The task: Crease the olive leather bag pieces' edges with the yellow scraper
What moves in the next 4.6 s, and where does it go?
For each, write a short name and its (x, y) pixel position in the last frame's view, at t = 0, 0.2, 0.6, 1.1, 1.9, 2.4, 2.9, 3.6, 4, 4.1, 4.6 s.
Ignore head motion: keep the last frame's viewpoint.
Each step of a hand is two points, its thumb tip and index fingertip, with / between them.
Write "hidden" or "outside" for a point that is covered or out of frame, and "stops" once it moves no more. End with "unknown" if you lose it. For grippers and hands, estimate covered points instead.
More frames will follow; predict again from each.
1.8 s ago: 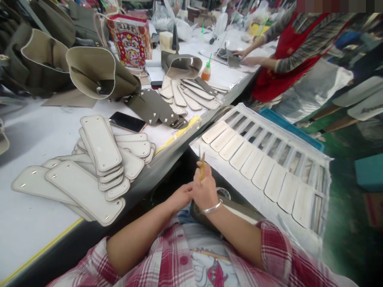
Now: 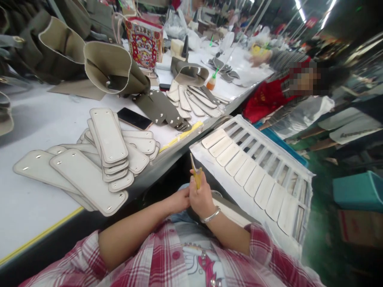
yellow scraper: (196, 175) (212, 181) (220, 173) (209, 168) (213, 181) (215, 185) (227, 185) (243, 184) (216, 170) (214, 169) (228, 198)
olive leather bag body: (227, 214) (221, 223) (215, 220) (218, 214) (223, 221) (228, 226) (231, 221) (226, 219) (221, 217) (220, 215) (220, 213)
left hand: (199, 203)/(204, 194) (197, 205)/(204, 192) (198, 200)/(204, 191) (203, 195)/(207, 191) (194, 207)/(202, 190) (196, 211)/(204, 191) (199, 213)/(206, 189) (204, 193)/(211, 192) (201, 195)/(208, 191) (201, 195)/(207, 191) (201, 185)/(211, 189)
right hand: (192, 181)/(191, 173) (204, 177)/(204, 172) (213, 167)/(211, 166) (203, 169)/(200, 166) (203, 177)/(202, 173) (206, 182)/(202, 179) unknown

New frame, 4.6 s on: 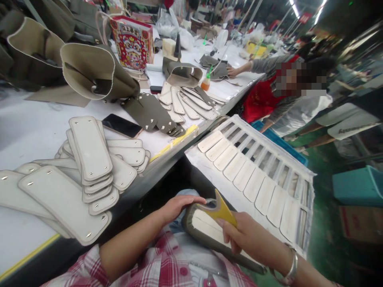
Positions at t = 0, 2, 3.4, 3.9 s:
yellow scraper: (224, 215) hidden (165, 149) (161, 147)
olive leather bag body: (215, 233) (223, 242) (127, 213) hidden
left hand: (194, 199)/(205, 202) (192, 209)/(199, 203) (122, 208)/(129, 189) (105, 172)/(110, 170)

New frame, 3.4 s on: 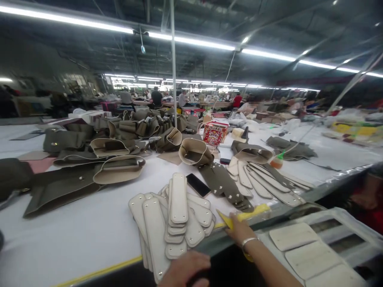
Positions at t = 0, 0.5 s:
left hand: (199, 270)/(204, 253) (184, 223)/(186, 222)
right hand: (228, 226)/(231, 212) (230, 211)/(233, 203)

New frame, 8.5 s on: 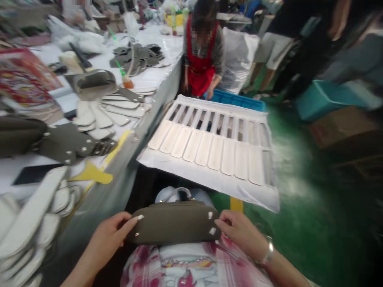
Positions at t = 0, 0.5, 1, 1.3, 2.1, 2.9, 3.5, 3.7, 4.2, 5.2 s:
studded olive base panel with white backing: (174, 226) (174, 224) (173, 222) (172, 225) (179, 225) (179, 220) (178, 225) (176, 230) (176, 226) (169, 226)
left hand: (139, 219)/(136, 227) (131, 218)/(128, 226) (132, 215)/(127, 224) (148, 211)/(146, 208) (215, 237)/(219, 208) (214, 233)/(220, 210) (212, 244)/(217, 210) (212, 241)/(218, 215) (214, 248)/(217, 222) (131, 222)/(126, 230)

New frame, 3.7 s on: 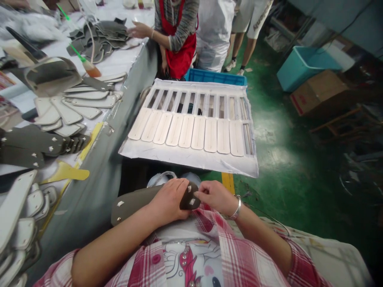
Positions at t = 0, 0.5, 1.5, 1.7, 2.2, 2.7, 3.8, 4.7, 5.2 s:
olive leather bag body: (147, 191) (145, 189) (153, 187) (152, 186) (147, 191) (149, 188) (144, 186) (153, 185) (159, 182)
studded olive base panel with white backing: (153, 206) (154, 203) (145, 204) (143, 204) (139, 207) (142, 205) (135, 200) (140, 202) (146, 200)
left hand: (189, 209)/(192, 185) (190, 214)/(193, 192) (107, 208)/(104, 217) (108, 207)/(105, 216) (105, 210)/(101, 211) (107, 208)/(110, 200) (106, 202)/(112, 196) (112, 214)/(111, 195) (114, 215)/(110, 193)
right hand: (197, 194)/(202, 199) (197, 193)/(202, 192) (125, 222)/(118, 195) (124, 222)/(118, 195) (120, 221)/(117, 196) (118, 223)/(115, 195) (111, 216)/(115, 193) (124, 222)/(121, 192) (131, 217)/(128, 192)

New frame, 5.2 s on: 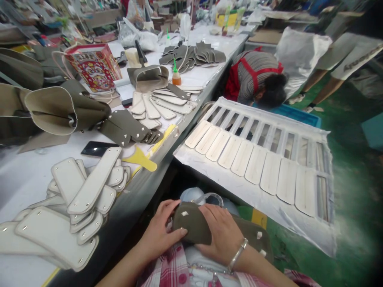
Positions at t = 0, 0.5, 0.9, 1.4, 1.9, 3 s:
olive leather bag body: (241, 220) (240, 219) (237, 216) (235, 216) (241, 223) (212, 261)
studded olive base panel with white backing: (220, 233) (221, 233) (220, 229) (219, 227) (218, 231) (211, 237)
left hand: (183, 230)/(181, 203) (190, 228)/(191, 206) (189, 218)/(190, 207) (188, 215)/(189, 208) (187, 215)/(190, 207) (204, 243)/(202, 208)
right hand: (199, 242)/(198, 211) (198, 243)/(198, 210) (193, 242)/(196, 211) (189, 219)/(189, 209) (189, 223)/(189, 204) (215, 257)/(217, 212)

